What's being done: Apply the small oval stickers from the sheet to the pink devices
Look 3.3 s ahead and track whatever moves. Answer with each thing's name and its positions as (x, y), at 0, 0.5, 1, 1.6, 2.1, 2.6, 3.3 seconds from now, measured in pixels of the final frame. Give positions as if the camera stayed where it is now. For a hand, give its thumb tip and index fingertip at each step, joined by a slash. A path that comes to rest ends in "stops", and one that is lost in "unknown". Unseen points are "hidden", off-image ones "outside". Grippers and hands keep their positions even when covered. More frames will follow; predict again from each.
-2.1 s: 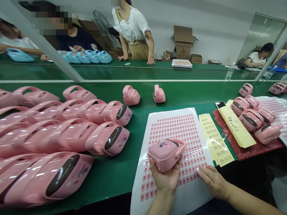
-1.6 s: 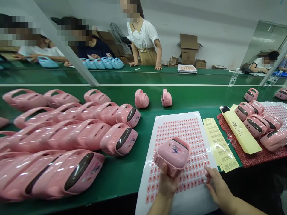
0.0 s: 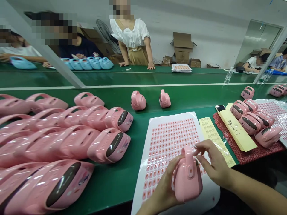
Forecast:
left hand: (189, 195)/(178, 159) (186, 179)/(181, 161) (188, 183)/(182, 161) (191, 196)/(185, 159) (192, 194)/(185, 161) (191, 194)/(185, 161) (191, 195)/(186, 163)
right hand: (197, 157)/(194, 147) (198, 170)/(194, 160) (193, 171)/(192, 154) (192, 175)/(190, 158) (190, 172)/(191, 151) (191, 172)/(191, 153) (192, 164)/(191, 144)

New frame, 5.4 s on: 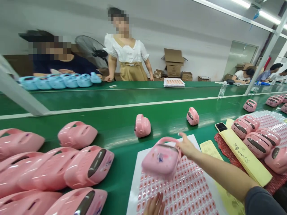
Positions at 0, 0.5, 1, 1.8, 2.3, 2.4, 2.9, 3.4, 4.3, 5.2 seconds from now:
pink device with handle: (161, 159) hidden hidden outside outside outside outside outside outside outside
right hand: (178, 146)/(179, 133) (208, 144)/(207, 143) (208, 144)/(209, 142) (205, 150)/(205, 153) (192, 196)/(196, 199) (192, 196)/(195, 200) (193, 199)/(193, 205) outside outside/(215, 206) outside/(216, 213)

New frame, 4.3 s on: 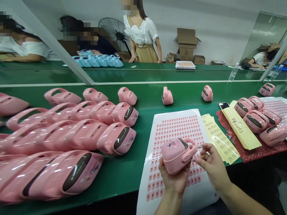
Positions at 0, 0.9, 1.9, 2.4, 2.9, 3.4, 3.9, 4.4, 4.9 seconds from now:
pink device with handle: (178, 155) (182, 157) (160, 158) (163, 158) (164, 159) (170, 152) (168, 154) (171, 159) (175, 158)
left hand: (164, 158)/(175, 144) (172, 156)/(179, 148) (145, 163)/(149, 150) (149, 164)/(149, 151) (150, 165)/(149, 152) (160, 156)/(161, 143) (158, 157)/(160, 144) (158, 164)/(160, 149) (164, 163)/(163, 149)
right hand: (196, 160)/(201, 148) (196, 152)/(200, 150) (206, 183)/(198, 174) (202, 184)/(191, 173) (202, 178)/(197, 162) (203, 175)/(199, 168) (201, 182)/(197, 172) (200, 174)/(197, 161) (204, 177)/(196, 169)

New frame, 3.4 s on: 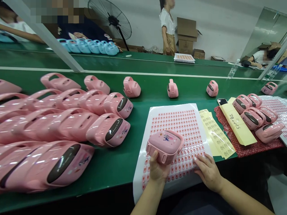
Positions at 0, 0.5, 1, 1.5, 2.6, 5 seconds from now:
pink device with handle: (165, 146) (164, 148) (166, 153) (170, 152) (189, 169) (204, 88)
left hand: (155, 149)/(156, 136) (153, 151)/(155, 138) (153, 157)/(155, 143) (159, 157)/(158, 143) (185, 186)/(186, 157) unknown
right hand: (198, 170)/(195, 162) (196, 176)/(193, 166) (195, 168)/(193, 155) (199, 171)/(192, 163) (197, 164)/(188, 144) (185, 82)/(190, 78)

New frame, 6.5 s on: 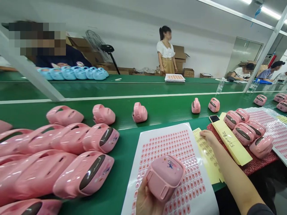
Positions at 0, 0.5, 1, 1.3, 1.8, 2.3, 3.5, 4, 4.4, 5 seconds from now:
pink device with handle: (165, 177) (165, 176) (168, 173) (172, 173) (170, 175) (167, 173) (171, 180) (170, 183) stops
left hand: (149, 176)/(153, 161) (150, 175)/(152, 162) (155, 166)/(153, 160) (162, 166)/(156, 161) (162, 168)/(155, 162) (160, 168)/(152, 163) (155, 183)/(168, 163) (155, 185)/(173, 164) (156, 185)/(171, 167) (154, 186)/(167, 167)
right hand: (198, 133)/(198, 132) (197, 133)/(198, 132) (189, 138)/(191, 142) (174, 170)/(178, 170) (174, 172)/(177, 171) (180, 174)/(174, 180) (182, 176)/(191, 163) (185, 185)/(185, 182) (187, 185)/(190, 177) (186, 177)/(192, 162)

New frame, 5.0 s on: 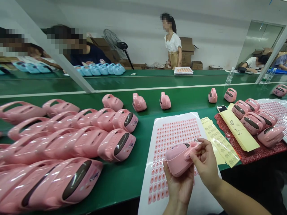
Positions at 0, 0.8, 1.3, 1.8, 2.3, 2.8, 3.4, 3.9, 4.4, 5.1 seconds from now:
pink device with handle: (181, 159) (180, 159) (180, 159) (160, 160) (157, 162) (185, 178) (187, 181) (184, 179) (189, 186) (183, 160)
left hand: (166, 159)/(177, 146) (166, 159)/(178, 149) (169, 161)/(178, 152) (142, 167)/(156, 148) (140, 174)/(148, 157) (183, 199)/(176, 167) (184, 202)/(179, 166) (181, 203)/(171, 167) (187, 207)/(181, 178) (174, 170)/(176, 149)
right hand: (192, 152)/(197, 141) (193, 156)/(197, 142) (193, 160)/(191, 151) (198, 177)/(197, 159) (196, 188)/(188, 178) (190, 170)/(184, 146) (192, 170)/(181, 148) (196, 173)/(186, 160) (189, 163)/(186, 143) (187, 139)/(185, 128)

